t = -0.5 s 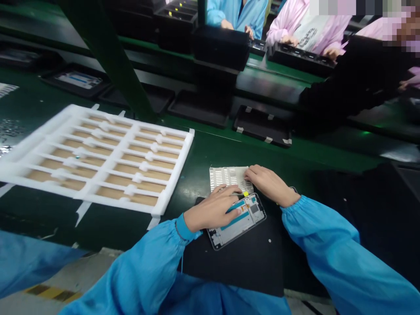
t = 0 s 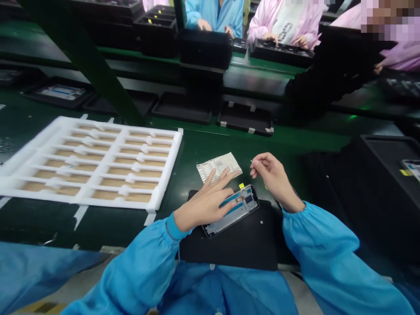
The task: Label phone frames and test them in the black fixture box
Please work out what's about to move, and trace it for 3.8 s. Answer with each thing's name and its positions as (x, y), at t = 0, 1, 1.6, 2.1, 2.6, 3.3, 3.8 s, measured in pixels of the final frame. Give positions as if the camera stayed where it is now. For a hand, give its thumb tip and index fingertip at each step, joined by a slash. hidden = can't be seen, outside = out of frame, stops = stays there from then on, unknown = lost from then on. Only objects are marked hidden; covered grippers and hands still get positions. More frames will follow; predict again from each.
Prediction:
phone frame with blue strips: (231, 211) (250, 217) (250, 216) (248, 214) (233, 216) (220, 206) (234, 211)
left hand: (237, 204)/(234, 201) (243, 219)/(246, 217) (242, 218)/(247, 216) (239, 218)/(248, 215) (237, 202)/(242, 204) (227, 191)/(230, 192) (226, 211)/(234, 205)
right hand: (254, 159)/(255, 162) (259, 221)/(261, 216) (263, 222)/(256, 220) (264, 222)/(252, 215) (255, 183)/(252, 182) (230, 162)/(231, 166) (252, 202)/(257, 200)

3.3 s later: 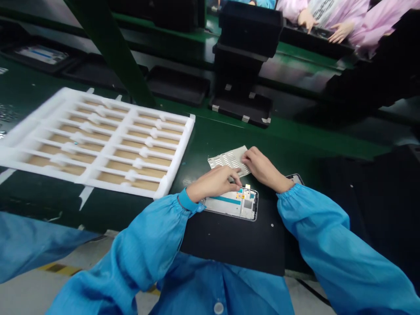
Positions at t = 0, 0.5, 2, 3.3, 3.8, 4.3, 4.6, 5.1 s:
phone frame with blue strips: (231, 203) (250, 213) (237, 229) (100, 213) (20, 178) hidden hidden hidden
phone frame with blue strips: hidden hidden hidden hidden hidden hidden outside (275, 196)
left hand: (239, 188)/(243, 190) (240, 211)/(249, 206) (229, 233)/(238, 229) (58, 213)/(78, 203) outside/(7, 168) (209, 216)/(224, 209) outside/(413, 301) (308, 199)/(298, 187)
right hand: (245, 158)/(245, 161) (273, 207)/(280, 205) (248, 233)/(243, 231) unknown

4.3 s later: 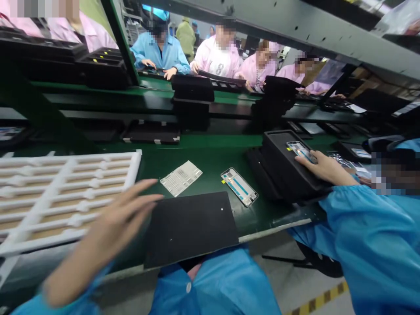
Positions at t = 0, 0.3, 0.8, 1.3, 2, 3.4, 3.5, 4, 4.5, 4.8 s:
phone frame with blue strips: hidden (304, 135) (218, 186) (193, 202) (190, 209) (197, 206) (201, 205) (205, 205) (202, 207) (195, 205)
plain black tray: (297, 159) (297, 159) (299, 157) (207, 132) (169, 133) stops
left hand: (146, 211)/(157, 202) (260, 218)/(264, 202) (216, 177)/(216, 174) (197, 191)/(199, 189) (196, 196)/(196, 195) (201, 209)/(203, 199) (201, 208)/(204, 201) (199, 209)/(201, 207) (196, 211)/(201, 207) (193, 197)/(198, 196)

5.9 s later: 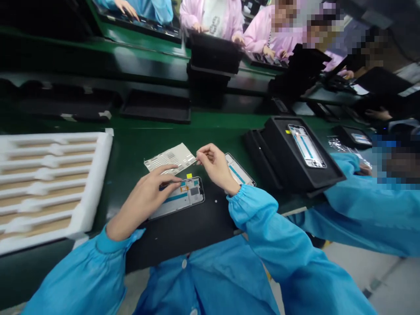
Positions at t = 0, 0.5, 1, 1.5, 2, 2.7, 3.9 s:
phone frame with blue strips: (177, 197) (169, 215) (169, 213) (164, 218) (164, 225) (167, 223) (165, 229)
left hand: (183, 183)/(184, 183) (176, 198)/(179, 198) (173, 198)/(177, 197) (154, 227)/(165, 215) (150, 232)/(159, 228) (151, 235)/(159, 230) (159, 238)/(165, 231)
right hand: (200, 152)/(201, 154) (191, 159)/(190, 161) (196, 168)/(197, 171) (185, 217)/(169, 211) (177, 218)/(151, 217) (177, 221)/(167, 224) (173, 225)/(168, 226)

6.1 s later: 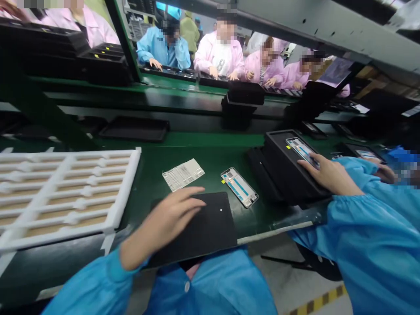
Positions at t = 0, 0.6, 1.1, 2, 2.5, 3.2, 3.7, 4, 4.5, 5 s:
phone frame with blue strips: hidden (258, 159) (205, 192) (197, 205) (196, 207) (196, 207) (199, 211) (206, 208) stops
plain black tray: (299, 162) (299, 162) (289, 149) (176, 135) stops
left hand: (195, 208)/(202, 205) (271, 171)/(254, 157) (205, 185)/(206, 184) (199, 197)/(198, 194) (199, 198)/(199, 196) (202, 201)/(204, 196) (205, 215)/(207, 206) (203, 212)/(207, 209) (201, 208)/(203, 207) (200, 208)/(203, 205)

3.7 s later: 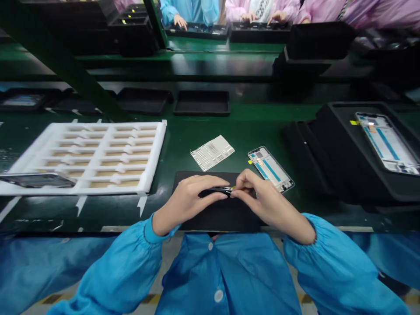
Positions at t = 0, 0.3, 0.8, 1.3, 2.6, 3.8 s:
phone frame with blue strips: (220, 190) (227, 187) (228, 185) (226, 183) (211, 181) (205, 188)
white label sheet: (212, 152) (212, 152) (212, 152) (212, 152) (207, 148) (194, 154)
left hand: (226, 195)/(229, 185) (224, 191)/(229, 189) (222, 186)/(224, 185) (221, 186)/(225, 183) (214, 168)/(219, 168) (200, 189)/(206, 187)
right hand: (234, 192)/(238, 191) (235, 190)/(236, 193) (237, 189)/(240, 188) (242, 192)/(229, 186) (227, 131)/(228, 135) (218, 190)/(208, 191)

